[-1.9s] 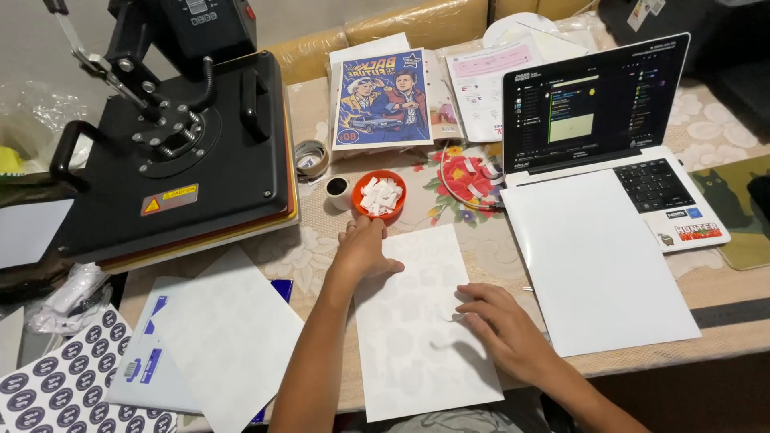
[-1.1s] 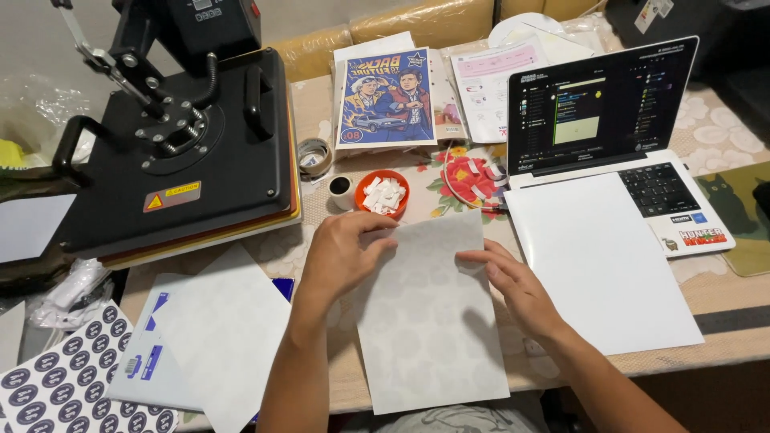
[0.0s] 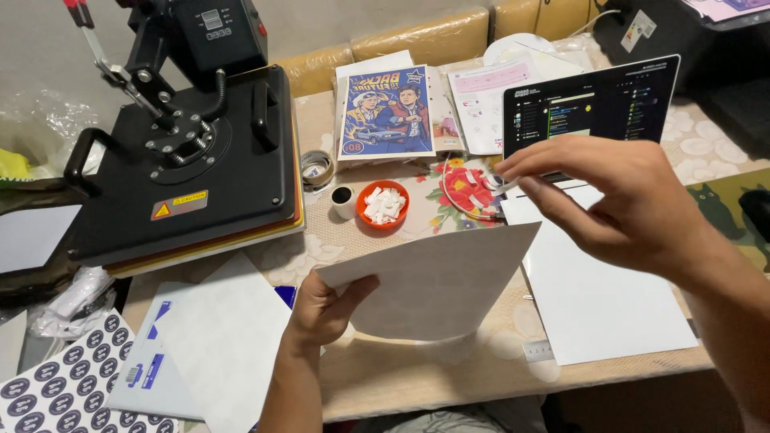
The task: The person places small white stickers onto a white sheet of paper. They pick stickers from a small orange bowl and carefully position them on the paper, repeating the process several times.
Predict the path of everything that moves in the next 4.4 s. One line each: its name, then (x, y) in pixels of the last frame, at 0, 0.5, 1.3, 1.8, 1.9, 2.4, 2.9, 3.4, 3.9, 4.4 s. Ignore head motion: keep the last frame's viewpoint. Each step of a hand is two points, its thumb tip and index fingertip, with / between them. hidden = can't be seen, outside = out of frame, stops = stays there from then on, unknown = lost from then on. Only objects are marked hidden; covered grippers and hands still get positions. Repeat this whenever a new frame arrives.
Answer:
white paper sheet with faint print: (427, 284) (434, 279) (438, 282) (441, 296) (441, 296) (442, 294) (437, 297) stops
small white sticker: (505, 186) (504, 204) (504, 210) (505, 216) (504, 217) hidden hidden hidden hidden hidden
left hand: (373, 281)/(378, 258) (388, 275)/(400, 254) (389, 282)/(399, 261) (390, 290)/(400, 275) (390, 290)/(402, 278) (397, 298)/(407, 276) (396, 299)/(409, 279) (394, 300)/(404, 276) (393, 301)/(405, 279) (391, 303)/(402, 282)
right hand: (524, 185)/(509, 176) (518, 199)/(508, 213) (513, 227)/(504, 210) (523, 243)/(504, 233) (526, 229)/(504, 233) (505, 240)/(495, 227) (498, 243)/(500, 242) (501, 249)/(510, 248) (499, 225)/(505, 241) (502, 253)/(506, 250)

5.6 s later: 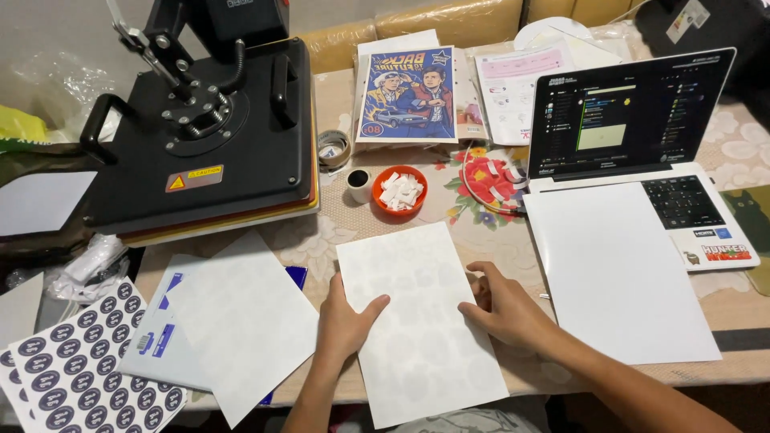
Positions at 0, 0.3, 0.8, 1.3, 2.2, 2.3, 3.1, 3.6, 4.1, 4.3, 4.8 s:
small white sticker: hidden hidden hidden hidden (487, 265) (488, 268) (500, 280) (494, 279) (434, 278) (420, 274) (437, 260)
white sticker backing strip: hidden hidden hidden hidden hidden hidden hidden (505, 281) (512, 173) (498, 153) hidden
left hand: (390, 297)/(347, 274) (388, 283)/(340, 251) (400, 224)/(393, 213) (402, 199)/(407, 207) (485, 278)/(479, 268) (486, 283)/(480, 271) (495, 286)/(491, 277) (488, 287)/(489, 278) (423, 288)/(414, 275) (407, 285)/(397, 271) (426, 274)/(427, 266)
right hand: (462, 310)/(471, 272) (462, 309)/(464, 279) (458, 318)/(470, 285) (462, 315)/(474, 296) (479, 297)/(492, 265) (483, 300)/(491, 273) (509, 290)/(507, 287) (518, 282)/(516, 279) (524, 167)/(513, 163) (518, 154)/(507, 151) (461, 279)/(442, 242)

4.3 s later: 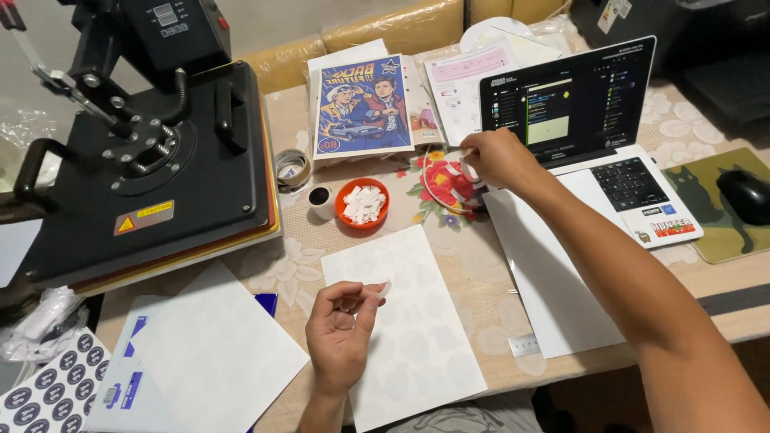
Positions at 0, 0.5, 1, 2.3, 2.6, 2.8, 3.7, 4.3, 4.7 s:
white paper sheet with faint print: (401, 326) (401, 326) (401, 326) (401, 326) (404, 332) (403, 333) (424, 308) (429, 306) (436, 305)
small white sticker: (385, 289) (399, 273) (428, 279) (477, 295) (475, 296) (475, 293) (445, 227) (458, 224) (458, 238)
left hand: (373, 301)/(362, 288) (389, 289)/(389, 280) (410, 297)/(419, 281) (411, 282)/(407, 235) (412, 280)/(408, 234) (414, 265)/(409, 239) (386, 225)/(399, 220) (393, 223)/(406, 219) (395, 224)/(406, 220)
right hand: (473, 154)/(463, 153) (424, 290)/(400, 255) (442, 290)/(438, 280) (488, 306)/(482, 296) (488, 307)/(480, 296) (488, 304)/(481, 294) (459, 230)/(452, 230) (465, 238)/(459, 225) (471, 244)/(459, 236)

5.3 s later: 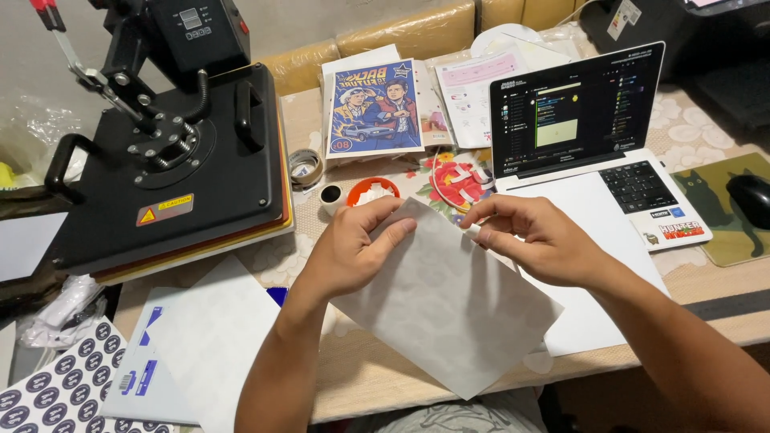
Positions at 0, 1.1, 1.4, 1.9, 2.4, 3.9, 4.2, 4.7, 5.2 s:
white paper sheet with faint print: (440, 296) (448, 294) (449, 294) (452, 295) (452, 298) (418, 272) (411, 280) (406, 318) (408, 316)
left hand: (405, 223)/(416, 219) (413, 219)/(424, 214) (414, 219)/(424, 216) (415, 221)/(424, 220) (419, 225)/(428, 223) (340, 251)/(330, 213) (350, 264)/(345, 247) (348, 283)/(321, 266) (373, 292)/(336, 248)
right hand: (482, 235)/(462, 228) (479, 236)/(474, 226) (477, 250)/(475, 227) (491, 241)/(476, 233) (480, 245)/(474, 225) (476, 238)/(478, 218) (469, 244)/(471, 226) (450, 296)/(455, 258) (450, 303)/(449, 276)

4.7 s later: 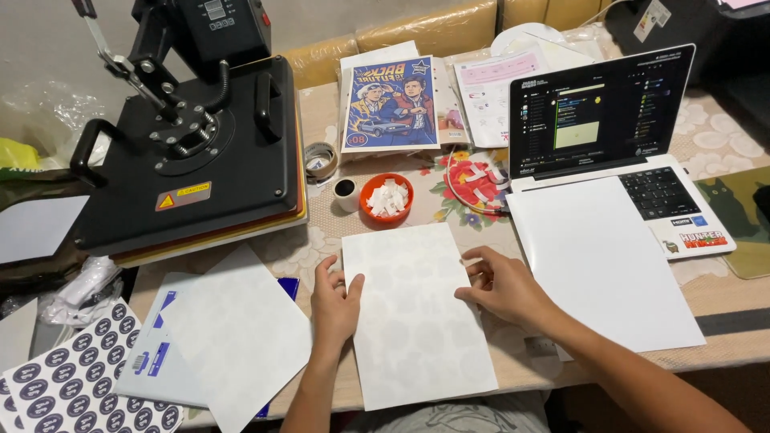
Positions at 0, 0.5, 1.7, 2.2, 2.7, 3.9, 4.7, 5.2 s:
small white sticker: hidden hidden hidden hidden (413, 211) (427, 269) (455, 275) (436, 329)
left hand: (359, 277)/(333, 260) (383, 288)/(348, 243) (385, 213)/(384, 201) (379, 200)/(384, 195) (410, 213)/(408, 206) (426, 271)/(426, 271) (424, 191)/(424, 192) (482, 167)/(479, 170)
right hand: (460, 296)/(467, 257) (460, 303)/(460, 276) (448, 311)/(445, 290) (443, 298)/(442, 277) (432, 222)/(440, 185) (439, 264)/(431, 268) (460, 276)/(459, 273) (445, 330)/(448, 324)

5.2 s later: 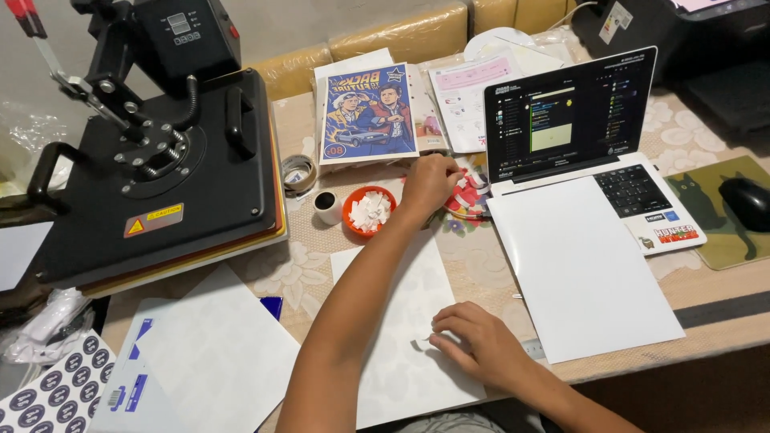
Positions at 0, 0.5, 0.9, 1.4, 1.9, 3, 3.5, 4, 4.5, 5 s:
white paper sheet with faint print: (407, 328) (407, 328) (406, 329) (399, 310) (390, 311) (401, 302) stops
small white sticker: (423, 340) (437, 330) (459, 354) (486, 276) (447, 266) (448, 280) (440, 279) (446, 279) hidden hidden
left hand: (461, 172)/(458, 175) (413, 269)/(412, 244) (414, 284)/(419, 229) (398, 243)/(414, 216) (384, 240)/(404, 221) (395, 232)/(404, 194) (400, 232)/(410, 198) stops
right hand: (433, 341)/(435, 334) (448, 332)/(446, 326) (471, 357)/(469, 356) (493, 285)/(486, 268) (457, 273)/(445, 258) (449, 290)/(452, 274) (446, 287)/(440, 276) (449, 282)/(463, 274) (443, 287)/(460, 265) (455, 280)/(458, 262)

